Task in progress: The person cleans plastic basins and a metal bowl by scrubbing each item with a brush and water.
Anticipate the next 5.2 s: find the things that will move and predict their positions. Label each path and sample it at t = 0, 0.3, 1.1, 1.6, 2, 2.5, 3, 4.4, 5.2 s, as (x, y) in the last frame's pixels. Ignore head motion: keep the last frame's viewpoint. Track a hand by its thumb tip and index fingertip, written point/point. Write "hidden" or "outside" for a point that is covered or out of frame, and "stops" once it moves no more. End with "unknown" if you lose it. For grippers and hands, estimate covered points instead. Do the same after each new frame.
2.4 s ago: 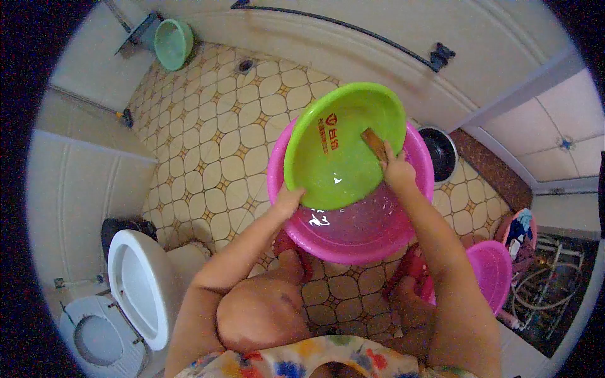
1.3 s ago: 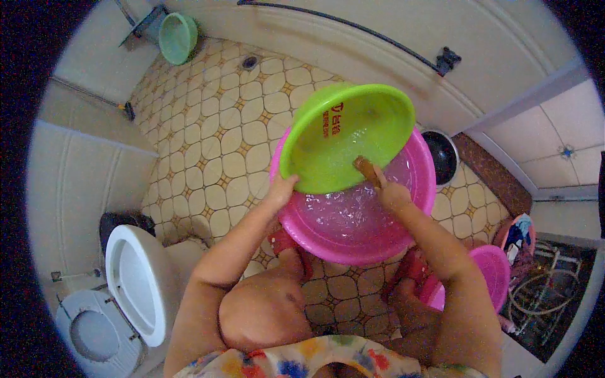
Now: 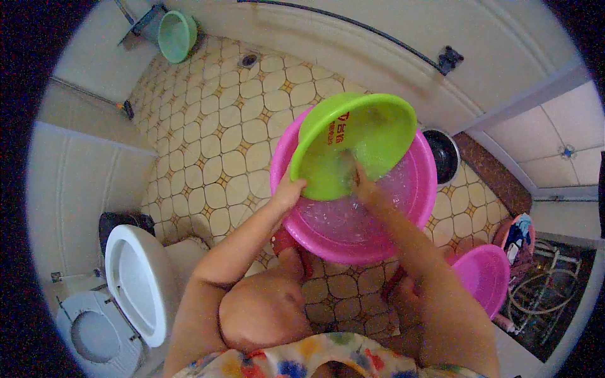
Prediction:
lime green plastic basin: (353, 146) (351, 142) (343, 139) (346, 139) (343, 138) (346, 139) (347, 140) (340, 137) (341, 140)
wooden scrub brush: (352, 168) (314, 176) (381, 146) (401, 134) (392, 145) (386, 125) (387, 126) (373, 122) (363, 159)
left hand: (305, 183)/(303, 162) (304, 184)/(305, 169) (293, 178)/(295, 169) (299, 180)/(298, 170) (291, 170)/(291, 162) (283, 129)/(276, 112) (306, 181)/(305, 170) (299, 181)/(299, 174) (298, 182)/(299, 174)
right hand: (351, 181)/(358, 160) (318, 185)/(316, 173) (390, 165)/(390, 142) (414, 152)/(413, 127) (404, 164)/(404, 142) (391, 146)/(396, 127) (393, 143)/(396, 128) (387, 146)/(379, 127) (369, 173)/(360, 157)

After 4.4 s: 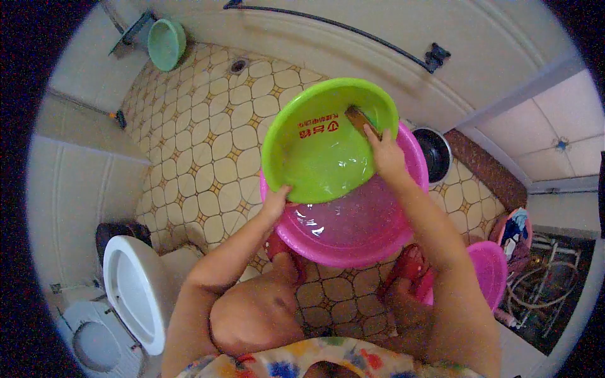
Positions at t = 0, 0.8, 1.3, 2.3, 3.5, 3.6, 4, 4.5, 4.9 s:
lime green plastic basin: (330, 141) (331, 143) (328, 137) (325, 136) (334, 146) (343, 155) (342, 164) (336, 159) (327, 157)
wooden scrub brush: (363, 124) (354, 162) (381, 138) (378, 163) (333, 177) (331, 175) (364, 147) (336, 166) (361, 152)
left hand: (290, 186)/(290, 179) (289, 187)/(290, 179) (287, 185)/(287, 176) (289, 185)/(290, 178) (290, 185)/(296, 181) (295, 191)/(301, 188) (298, 196)/(303, 194) (291, 188)/(293, 185) (275, 156)/(271, 134)
right hand: (377, 148)/(369, 129) (360, 176)/(351, 159) (395, 160)/(385, 143) (391, 185)/(385, 168) (348, 185)/(339, 176) (346, 186)/(337, 176) (369, 157)/(365, 150) (351, 182)/(342, 167) (372, 167)/(367, 154)

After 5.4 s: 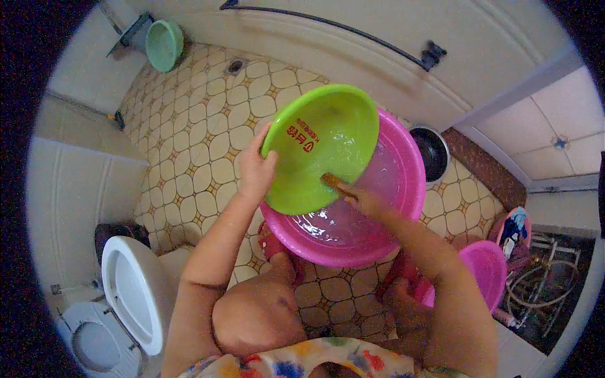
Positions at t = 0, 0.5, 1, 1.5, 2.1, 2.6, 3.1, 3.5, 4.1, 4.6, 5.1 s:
lime green plastic basin: (320, 149) (321, 149) (321, 153) (344, 155) (343, 179) (313, 183) (310, 172) (318, 175) (322, 175) (320, 170) (314, 172)
wooden scrub brush: (337, 185) (354, 167) (365, 162) (439, 146) (379, 175) (401, 157) (375, 177) (345, 157) (322, 168) (322, 193) (354, 153)
left hand: (271, 152)/(270, 124) (272, 151)/(274, 121) (277, 160)/(283, 133) (302, 169)/(324, 154) (302, 152)/(301, 148) (277, 145)/(285, 148) (272, 134)/(281, 136) (287, 127)/(292, 139) (283, 132)/(298, 134) (280, 135)/(291, 140) (271, 141)/(279, 145)
right hand: (346, 201)/(339, 186) (364, 185)/(355, 170) (374, 177)/(367, 160) (441, 164)/(443, 141) (380, 200)/(386, 175) (397, 169)/(404, 160) (368, 181)/(373, 165) (365, 178)/(356, 149) (346, 181)/(336, 155) (352, 207)/(340, 179) (370, 174)/(366, 150)

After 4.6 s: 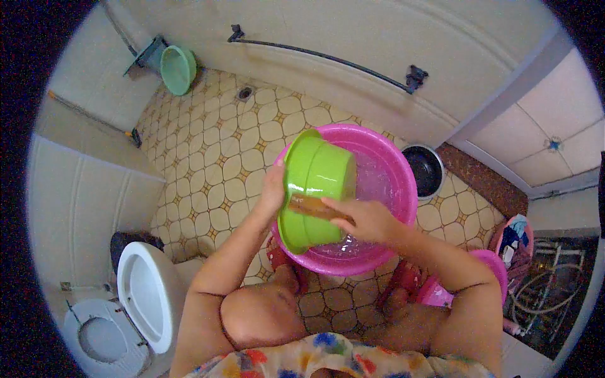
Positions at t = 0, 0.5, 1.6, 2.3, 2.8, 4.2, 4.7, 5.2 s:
wooden scrub brush: (315, 208) (343, 173) (376, 192) (339, 149) (337, 157) (370, 157) (366, 172) (332, 160)
left hand: (281, 161)/(291, 164) (275, 165)/(282, 168) (289, 170)/(289, 166) (293, 174)/(298, 165) (293, 174)/(301, 165) (288, 179)/(292, 167) (287, 182)/(287, 160) (291, 167)/(299, 159)
right hand: (339, 219)/(329, 196) (357, 192)/(354, 171) (369, 196)/(374, 184) (349, 164)/(348, 147) (348, 173)/(348, 156) (375, 170)/(380, 159) (367, 182)/(372, 171) (345, 174)/(341, 152)

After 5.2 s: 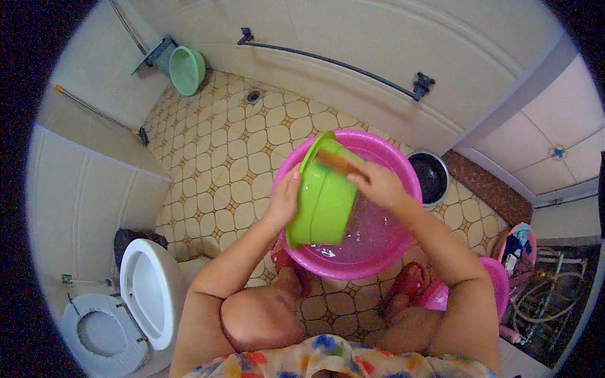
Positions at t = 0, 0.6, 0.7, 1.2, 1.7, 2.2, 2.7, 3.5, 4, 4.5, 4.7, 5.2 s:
lime green plastic basin: (323, 193) (327, 194) (329, 194) (324, 191) (319, 192) (319, 191) (321, 192) (322, 193) (334, 202) (341, 212) (332, 207) (320, 196)
wooden scrub brush: (339, 165) (347, 152) (357, 147) (361, 170) (371, 168) (381, 174) (376, 173) (321, 180) (343, 153) (344, 171) (342, 165) (359, 163)
left hand: (298, 172)/(306, 163) (297, 179)/(306, 170) (299, 178)/(308, 169) (292, 173)/(299, 163) (304, 145)/(312, 146) (299, 196)/(300, 180) (301, 180)/(297, 167) (288, 176)/(300, 170) (305, 178)/(311, 167) (316, 181)/(326, 179) (307, 178)/(310, 172) (293, 170)/(295, 169)
right hand: (352, 179)/(348, 158) (354, 167)/(355, 151) (362, 158)/(364, 144) (370, 184)/(368, 169) (380, 168)/(370, 177) (380, 177)/(379, 169) (379, 184)/(380, 172) (341, 186)/(336, 169) (354, 165)/(353, 149) (358, 187)/(356, 164) (353, 180)/(349, 157) (365, 176)/(365, 158)

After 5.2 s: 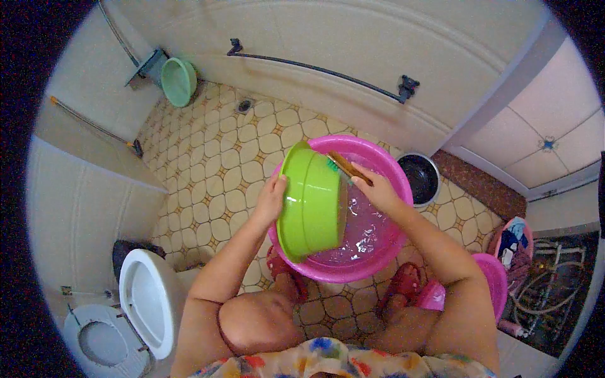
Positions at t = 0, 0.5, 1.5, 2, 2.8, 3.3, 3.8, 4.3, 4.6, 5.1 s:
lime green plastic basin: (311, 201) (308, 198) (317, 201) (316, 200) (309, 206) (312, 212) (314, 218) stops
wooden scrub brush: (348, 167) (323, 222) (311, 192) (367, 176) (322, 188) (376, 197) (329, 215) (346, 209) (353, 184) (333, 240)
left hand: (284, 177)/(286, 176) (271, 175)/(273, 169) (285, 183)/(290, 174) (278, 187)/(282, 177) (275, 194)/(269, 187) (274, 200)/(273, 199) (274, 204)/(273, 203) (275, 205)/(275, 203) (276, 206)/(278, 205) (277, 207)/(279, 208)
right hand: (354, 180)/(354, 162) (343, 230)/(331, 210) (329, 202)/(325, 183) (369, 185)/(373, 174) (330, 209)/(333, 188) (371, 200)/(378, 192) (340, 232)/(339, 213) (354, 225)/(356, 209) (353, 195)/(358, 183) (347, 258)/(345, 237)

